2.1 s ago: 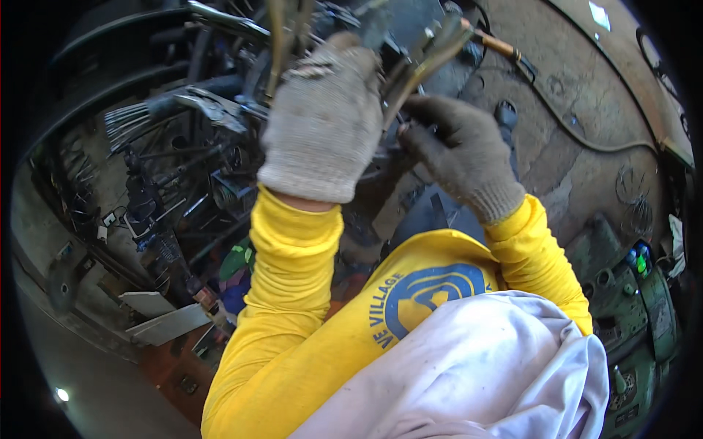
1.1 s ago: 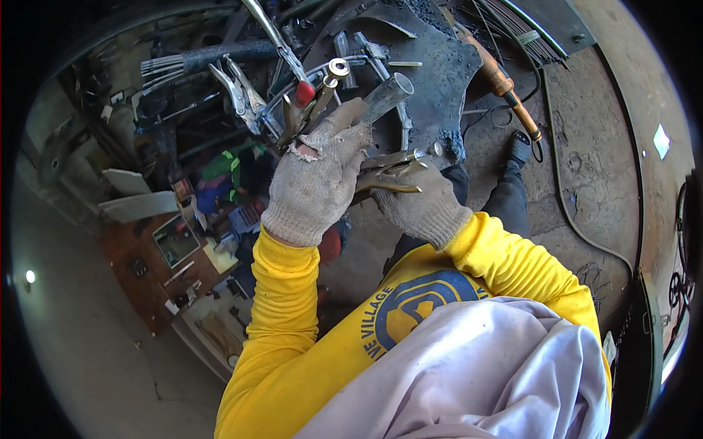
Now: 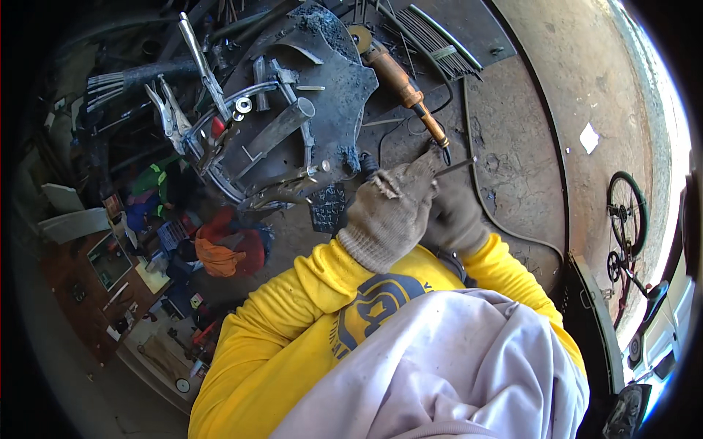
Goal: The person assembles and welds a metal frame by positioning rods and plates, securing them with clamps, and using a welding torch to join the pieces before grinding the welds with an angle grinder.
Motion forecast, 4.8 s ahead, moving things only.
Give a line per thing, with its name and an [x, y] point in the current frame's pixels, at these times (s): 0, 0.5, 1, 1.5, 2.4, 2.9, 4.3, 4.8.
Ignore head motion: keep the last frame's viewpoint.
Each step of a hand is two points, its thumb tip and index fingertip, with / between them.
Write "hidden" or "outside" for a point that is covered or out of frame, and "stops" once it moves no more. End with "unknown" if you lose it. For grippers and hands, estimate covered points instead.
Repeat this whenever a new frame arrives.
orange angle grinder: [392, 74] [391, 73] [477, 146] [439, 226] [506, 113] [529, 122] [477, 110] [475, 115]
thin metal rod: [438, 173] hidden hidden hidden hidden hidden [365, 95] [366, 95]
left hand: [433, 190]/[432, 163] [398, 194]/[410, 164] [472, 224]/[453, 172] [443, 298]/[466, 240] [509, 202]/[501, 144] [425, 138]/[420, 115] [353, 107]/[365, 79] unknown
right hand: [413, 218]/[412, 187] [414, 131]/[420, 125] [462, 206]/[481, 193] [419, 301]/[423, 263] [468, 157]/[523, 76] [515, 118]/[524, 75] [453, 126]/[464, 78] [449, 130]/[462, 80]

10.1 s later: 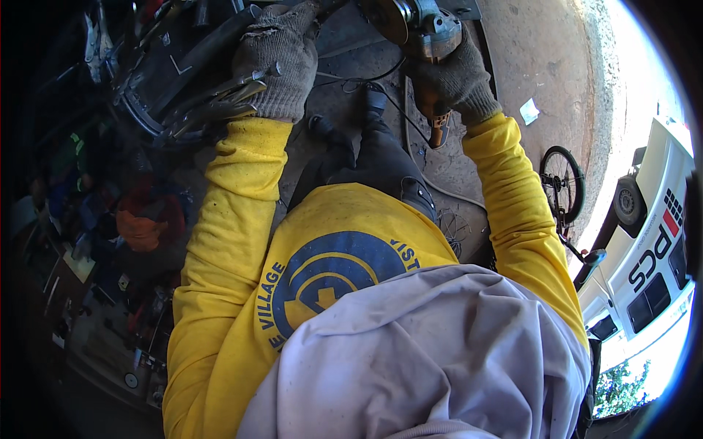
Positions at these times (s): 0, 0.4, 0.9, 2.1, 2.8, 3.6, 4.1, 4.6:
left hand: [300, 29]/[314, 3] [302, 28]/[315, 0] [300, 32]/[314, 3] [304, 29]/[320, 2] [312, 38]/[318, 12] [305, 39]/[315, 9] stops

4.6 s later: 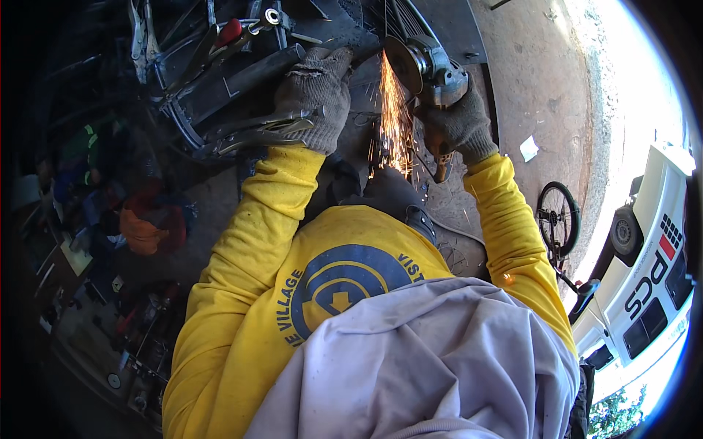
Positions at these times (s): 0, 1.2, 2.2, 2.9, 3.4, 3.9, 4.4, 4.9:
orange angle grinder: [442, 101] [441, 98] [442, 100] [441, 99] [441, 99] [441, 105] [466, 126] [459, 126]
thin metal rod: [351, 66] [351, 66] [352, 66] [352, 65] [350, 65] [352, 65] [385, 86] [371, 130]
left hand: [336, 77]/[346, 51] [339, 77]/[346, 52] [338, 76]/[346, 51] [335, 76]/[345, 51] [337, 72]/[344, 52] [338, 73]/[347, 53] [373, 104]/[388, 84] [389, 112]/[395, 102]
right hand: [418, 105]/[442, 69] [416, 105]/[442, 63] [417, 107]/[440, 69] [417, 106]/[440, 66] [416, 105]/[439, 63] [416, 107]/[439, 75] [439, 127]/[459, 97] [436, 134]/[467, 101]

